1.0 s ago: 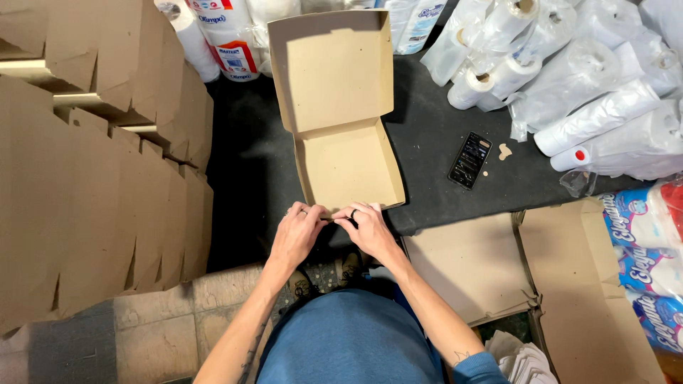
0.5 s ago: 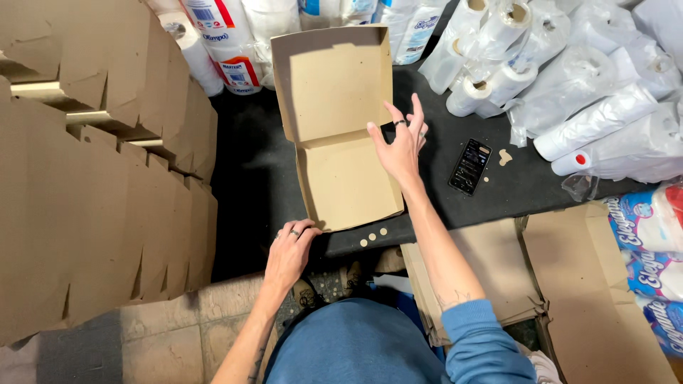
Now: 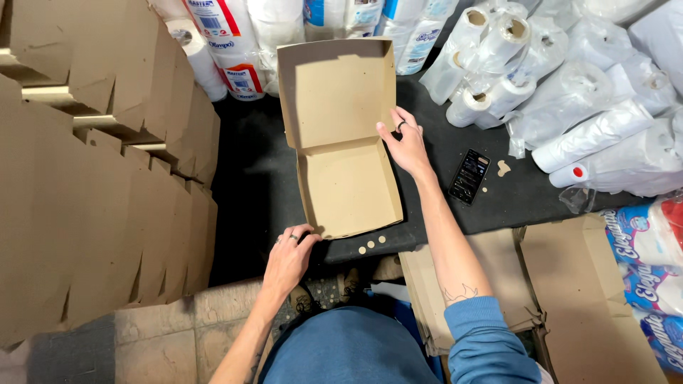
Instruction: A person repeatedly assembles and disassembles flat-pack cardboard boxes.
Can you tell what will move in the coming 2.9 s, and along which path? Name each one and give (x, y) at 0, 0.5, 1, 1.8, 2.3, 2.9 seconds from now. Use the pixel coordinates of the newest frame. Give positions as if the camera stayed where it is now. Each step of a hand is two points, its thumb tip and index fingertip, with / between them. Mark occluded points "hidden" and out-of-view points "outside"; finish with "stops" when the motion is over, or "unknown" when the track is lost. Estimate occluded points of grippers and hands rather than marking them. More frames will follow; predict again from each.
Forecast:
brown cardboard box: (341, 144) (349, 185) (347, 184) (343, 186) (340, 185) (335, 201)
left hand: (310, 243)/(317, 242) (294, 228)/(301, 225) (300, 199)/(310, 210) (326, 222)/(302, 217) (321, 222)/(300, 216) (287, 262)/(267, 226)
right hand: (377, 127)/(389, 113) (422, 190)/(408, 195) (406, 190)/(402, 203) (397, 200)/(401, 202) (384, 206)/(393, 203) (370, 252)/(373, 215)

